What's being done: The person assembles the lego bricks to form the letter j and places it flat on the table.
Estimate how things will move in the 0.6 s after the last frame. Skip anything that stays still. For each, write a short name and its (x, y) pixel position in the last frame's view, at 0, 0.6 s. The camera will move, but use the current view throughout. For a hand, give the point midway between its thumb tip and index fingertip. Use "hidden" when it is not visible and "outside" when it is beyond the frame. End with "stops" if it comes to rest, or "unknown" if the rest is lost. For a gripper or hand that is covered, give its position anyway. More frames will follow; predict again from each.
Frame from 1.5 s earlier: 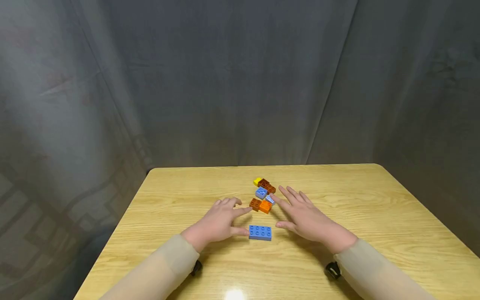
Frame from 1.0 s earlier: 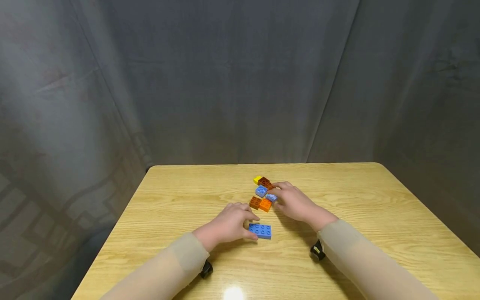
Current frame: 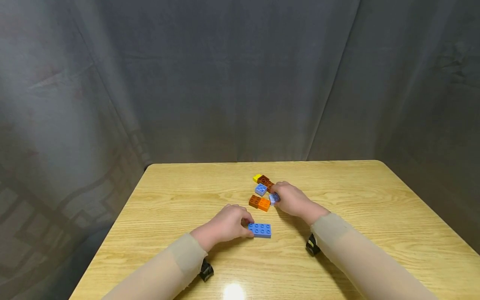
light blue square brick: (274, 198) (275, 216)
right hand: (276, 202) (275, 219)

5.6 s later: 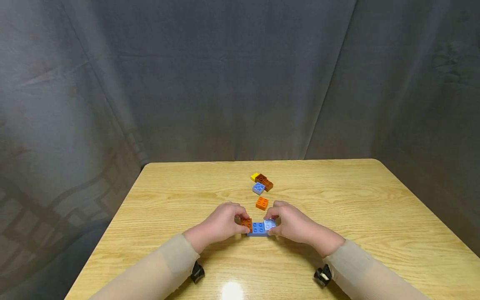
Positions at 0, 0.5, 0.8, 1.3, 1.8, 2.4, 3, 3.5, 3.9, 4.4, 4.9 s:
orange square brick: (262, 203) (262, 203) (262, 203) (261, 204) (263, 202) (272, 213) (271, 221) (270, 221) (269, 222) stops
right hand: (269, 231) (269, 231) (268, 229) (265, 203) (264, 205) (271, 216) (270, 224) (270, 225) (269, 225) (269, 225) (270, 193)

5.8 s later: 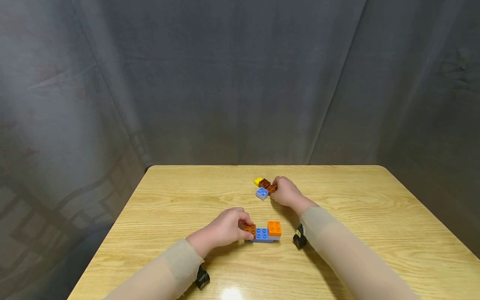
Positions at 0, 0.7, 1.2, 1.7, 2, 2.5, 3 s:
brown square brick: (272, 188) (274, 213) (274, 223) stops
right hand: (275, 192) (276, 217) (276, 229) (276, 229) (275, 229) (276, 228) (272, 214)

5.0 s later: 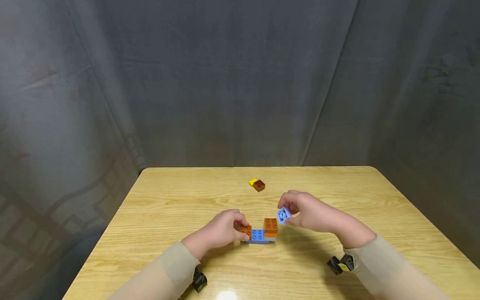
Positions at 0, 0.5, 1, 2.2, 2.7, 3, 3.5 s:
light blue square brick: (283, 215) (279, 218) (273, 220) stops
right hand: (286, 220) (278, 224) (269, 223) (269, 227) (269, 228) (269, 227) (272, 200)

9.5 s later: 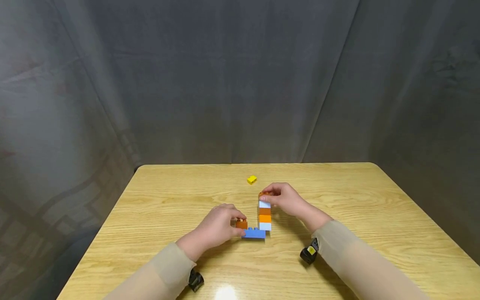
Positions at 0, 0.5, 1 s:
right hand: (263, 198) (261, 198) (268, 182)

